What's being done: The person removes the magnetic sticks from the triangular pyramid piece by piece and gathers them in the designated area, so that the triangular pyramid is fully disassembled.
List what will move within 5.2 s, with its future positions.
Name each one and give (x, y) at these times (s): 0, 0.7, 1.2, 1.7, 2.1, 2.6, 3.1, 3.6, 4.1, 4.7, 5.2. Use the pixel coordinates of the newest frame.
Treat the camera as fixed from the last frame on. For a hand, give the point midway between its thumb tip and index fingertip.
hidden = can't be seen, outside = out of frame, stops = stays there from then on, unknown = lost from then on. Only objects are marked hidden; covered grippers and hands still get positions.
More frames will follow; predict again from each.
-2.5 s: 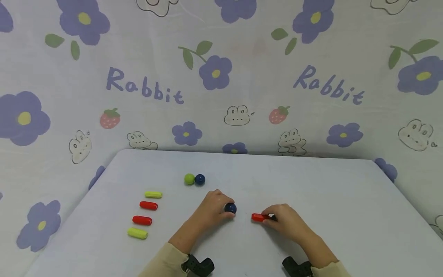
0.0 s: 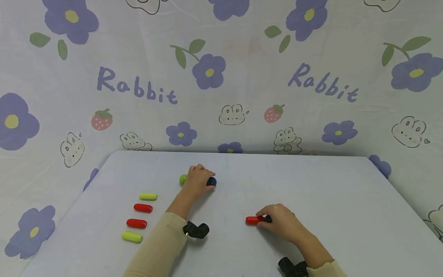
red magnetic stick: (255, 220) (256, 217) (256, 217) (255, 218) (256, 217) (256, 217) (254, 217) (241, 225) (235, 227) stops
dark blue magnetic ball: (268, 219) (271, 217) (271, 217) (271, 217) (271, 217) (271, 217) (269, 217) (257, 224) (251, 227) (249, 229) (249, 230)
red magnetic stick: hidden (281, 217) (281, 217) (281, 217) (281, 217) (281, 217) (280, 217) (268, 224) (262, 227) (260, 229) (259, 230)
left hand: (220, 177) (219, 178) (217, 177) (217, 177) (217, 177) (223, 178) (238, 204) (240, 218) (241, 220) stops
right hand: (259, 213) (267, 211) (268, 211) (268, 211) (268, 211) (268, 211) (267, 212) (255, 217) (250, 220) stops

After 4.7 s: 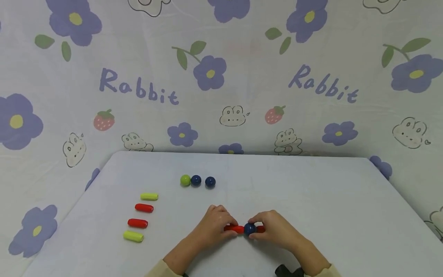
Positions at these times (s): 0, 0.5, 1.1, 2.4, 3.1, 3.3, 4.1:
red magnetic stick: (234, 229) (233, 229) (224, 221) (133, 253) (125, 249) stops
left hand: (240, 222) (239, 222) (231, 215) (150, 244) (140, 241) (141, 240) (176, 236)
right hand: (251, 222) (248, 223) (253, 222) (251, 221) (251, 221) (251, 221) (260, 220)

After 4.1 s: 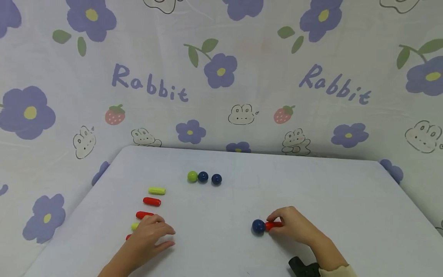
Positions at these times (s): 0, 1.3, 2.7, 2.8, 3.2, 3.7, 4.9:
dark blue magnetic ball: (258, 226) (250, 229) (237, 179) stops
red magnetic stick: (274, 225) (266, 229) (275, 225) (275, 225) (275, 225) (274, 225) (266, 221)
left hand: (184, 231) (254, 221) (241, 175) (241, 175) (240, 175) (241, 174) (262, 213)

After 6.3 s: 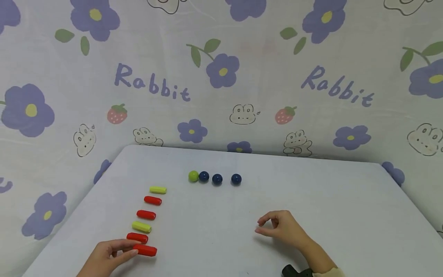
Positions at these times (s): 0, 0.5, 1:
red magnetic stick: (145, 250) (134, 252) (134, 250)
left hand: (152, 237) (142, 239) (141, 239)

